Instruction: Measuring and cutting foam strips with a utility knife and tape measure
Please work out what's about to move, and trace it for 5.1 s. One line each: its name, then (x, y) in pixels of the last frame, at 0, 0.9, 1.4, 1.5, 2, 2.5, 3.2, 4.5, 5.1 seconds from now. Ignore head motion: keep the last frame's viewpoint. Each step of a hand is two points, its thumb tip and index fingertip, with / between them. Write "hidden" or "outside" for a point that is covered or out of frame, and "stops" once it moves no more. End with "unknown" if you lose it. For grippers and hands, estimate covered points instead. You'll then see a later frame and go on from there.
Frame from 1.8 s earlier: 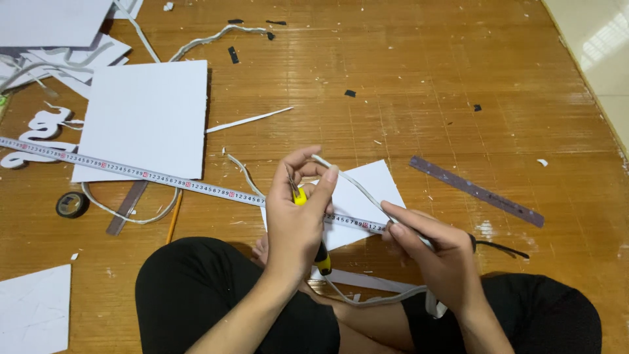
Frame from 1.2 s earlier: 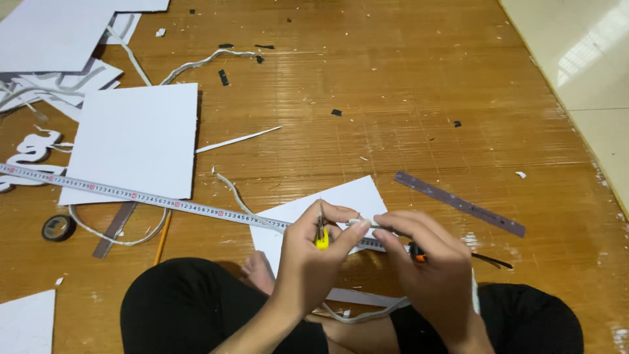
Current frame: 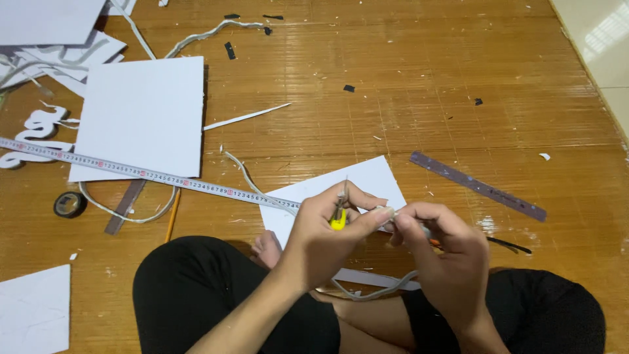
yellow and black utility knife: (339, 218) (303, 206) (430, 206) (416, 214) (388, 223) (383, 229) stops
long bent white foam strip: (395, 215) (453, 226) (439, 266) (433, 267) (430, 242) (419, 199) (423, 270) stops
left hand: (387, 213)/(375, 215) (327, 221)/(308, 191) (457, 221)/(447, 142) (445, 230)/(432, 149) (410, 234)/(414, 162) (408, 237)/(416, 163) (414, 229)/(414, 167) (412, 230)/(406, 161) (409, 234)/(405, 163)
right hand: (404, 216)/(397, 225) (451, 191)/(419, 177) (459, 215)/(442, 218) (454, 229)/(425, 197) (434, 221)/(429, 252) (428, 224)/(430, 259) (429, 220)/(443, 256) (427, 219)/(447, 257) (420, 223)/(417, 240)

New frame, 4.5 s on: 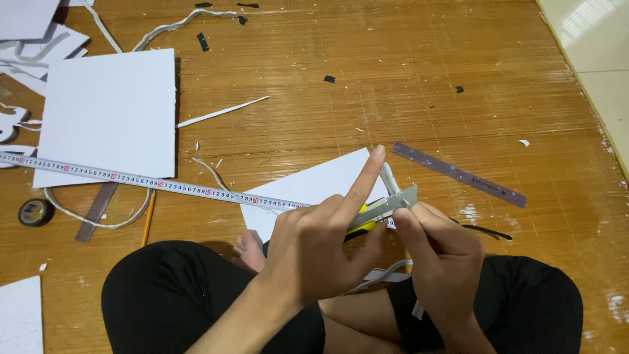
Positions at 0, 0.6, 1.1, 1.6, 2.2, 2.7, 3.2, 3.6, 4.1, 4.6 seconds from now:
yellow and black utility knife: (362, 220) (358, 224) (360, 218) (332, 200) (316, 193) (324, 197) (312, 191) (315, 194) (302, 189) (309, 190)
long bent white foam strip: (398, 265) (395, 266) (396, 266) (386, 200) (371, 205) (387, 225) (364, 218) (362, 213) (357, 213) (368, 217)
left hand: (386, 225)/(377, 153) (383, 229)/(376, 155) (376, 217)/(379, 158) (357, 196)/(363, 145) (355, 195)/(337, 177) (348, 193)/(344, 135) (348, 185)/(344, 175) (345, 185)/(348, 177) (343, 186)/(334, 174) (348, 202)/(341, 188)
right hand: (401, 212)/(422, 250) (396, 216)/(393, 234) (397, 213)/(389, 197) (394, 212)/(364, 201) (376, 217)/(367, 202) (385, 213)/(367, 195) (369, 227)/(350, 217) (365, 225)/(347, 209) (355, 227)/(347, 208) (376, 229)/(360, 220)

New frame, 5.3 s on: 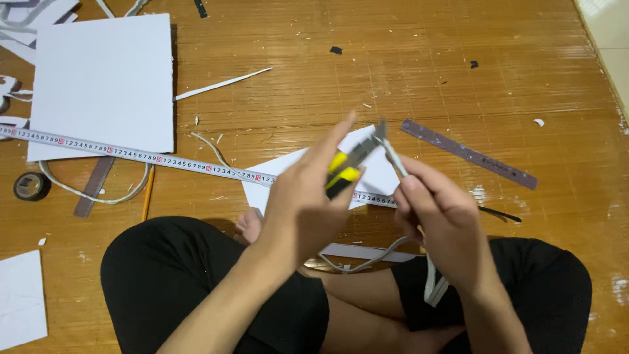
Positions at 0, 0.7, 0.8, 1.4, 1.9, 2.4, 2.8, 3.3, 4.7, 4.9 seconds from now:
yellow and black utility knife: (341, 174) (364, 199) (363, 201) (366, 201) (362, 198) (368, 201) (369, 199) (345, 183) (357, 188) (357, 188)
long bent white foam strip: (425, 241) (429, 250) (425, 247) (430, 273) (431, 273) (432, 288) (432, 290) (388, 175) (381, 185) (378, 187)
left hand: (357, 178)/(353, 113) (395, 204)/(395, 133) (393, 212)/(396, 135) (370, 199)/(395, 137) (371, 200)/(396, 135) (352, 204)/(399, 140) (354, 204)/(396, 135) (378, 175)/(375, 158) (355, 200)/(368, 156) (359, 203)/(368, 158)
right hand: (405, 180)/(382, 160) (423, 184)/(429, 217) (418, 195)/(404, 196) (410, 191)/(388, 186) (413, 193)/(387, 150) (410, 185)/(402, 148) (408, 183)/(418, 222) (394, 181)/(374, 162) (389, 193)/(374, 202) (384, 192)/(367, 185)

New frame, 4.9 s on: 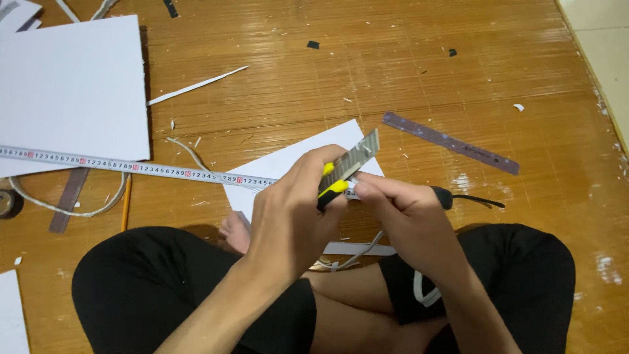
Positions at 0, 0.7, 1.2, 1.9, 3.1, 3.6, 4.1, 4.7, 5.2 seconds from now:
yellow and black utility knife: (331, 186) (286, 155) (275, 142) (263, 157) (347, 202) stops
long bent white foam strip: (354, 184) (385, 205) (379, 182) (383, 170) (397, 242) (397, 255) (394, 254) stops
left hand: (334, 201)/(340, 155) (296, 167)/(291, 121) (283, 151)/(276, 110) (296, 127)/(295, 114) (331, 218)/(360, 125) (342, 214)/(364, 131) (331, 203)/(363, 134) (341, 204)/(339, 125) (334, 215)/(339, 123)
right hand: (360, 188)/(344, 182) (407, 229)/(387, 226) (400, 195)/(368, 195) (393, 184)/(370, 167) (388, 179)/(373, 147) (384, 192)/(359, 175) (376, 187)/(365, 195) (378, 187)/(366, 161) (379, 187)/(363, 160)

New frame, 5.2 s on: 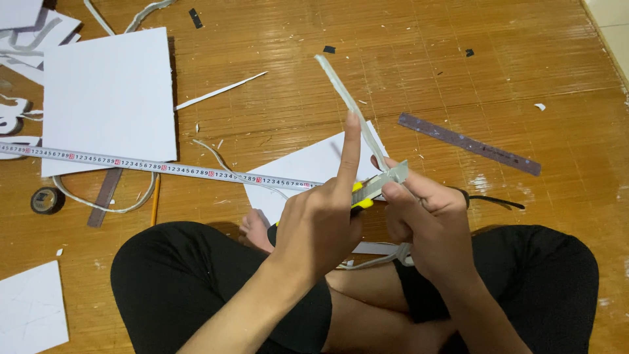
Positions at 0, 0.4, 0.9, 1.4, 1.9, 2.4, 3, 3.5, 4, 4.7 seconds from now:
long bent white foam strip: (403, 251) (401, 254) (397, 255) (399, 248) (405, 252) (398, 255) (399, 256) (395, 252) (388, 251) (394, 251)
left hand: (348, 212)/(352, 124) (353, 202)/(356, 128) (359, 189)/(358, 131) (359, 193)/(352, 127) (345, 216)/(365, 129) (352, 203)/(364, 127) (335, 207)/(364, 124) (351, 191)/(364, 125) (370, 199)/(362, 130) (337, 206)/(367, 128)
right hand: (391, 185)/(375, 159) (390, 188)/(374, 164) (392, 185)/(372, 180) (387, 179)/(372, 165) (395, 189)/(365, 162) (388, 188)/(389, 208) (399, 177)/(365, 164) (396, 176)/(403, 212) (395, 178)/(372, 190) (388, 187)/(363, 171)

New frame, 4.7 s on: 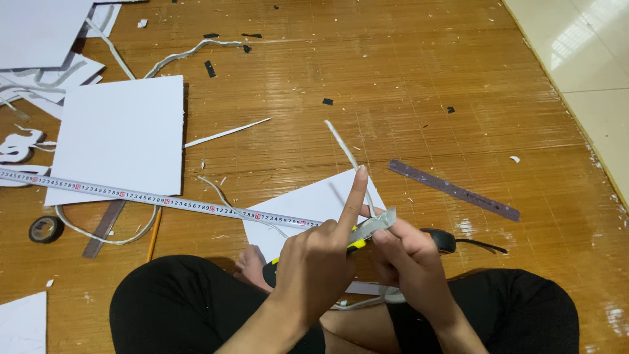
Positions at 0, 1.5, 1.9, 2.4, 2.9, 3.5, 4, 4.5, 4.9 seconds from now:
yellow and black utility knife: (354, 243) (326, 224) (323, 222) (314, 213) (155, 196) (161, 217) (37, 261) (99, 275) (51, 326)
long bent white foam strip: (386, 293) (376, 222) (371, 222) (360, 236) (323, 244) (416, 182) (447, 179) (383, 218) (355, 224)
left hand: (334, 248)/(362, 180) (358, 218)/(345, 168) (351, 216)/(338, 165) (354, 210)/(320, 158) (172, 150)/(135, 126) (170, 158)/(175, 159) (78, 219)/(45, 234) (113, 270)/(94, 250) (286, 238)/(305, 228)
right hand: (380, 232)/(358, 216) (381, 224)/(359, 200) (373, 229)/(358, 200) (348, 246)/(335, 210) (364, 275)/(356, 261) (423, 217)/(417, 206) (517, 177)/(505, 169) (436, 224)/(429, 214) (408, 244)/(407, 232)

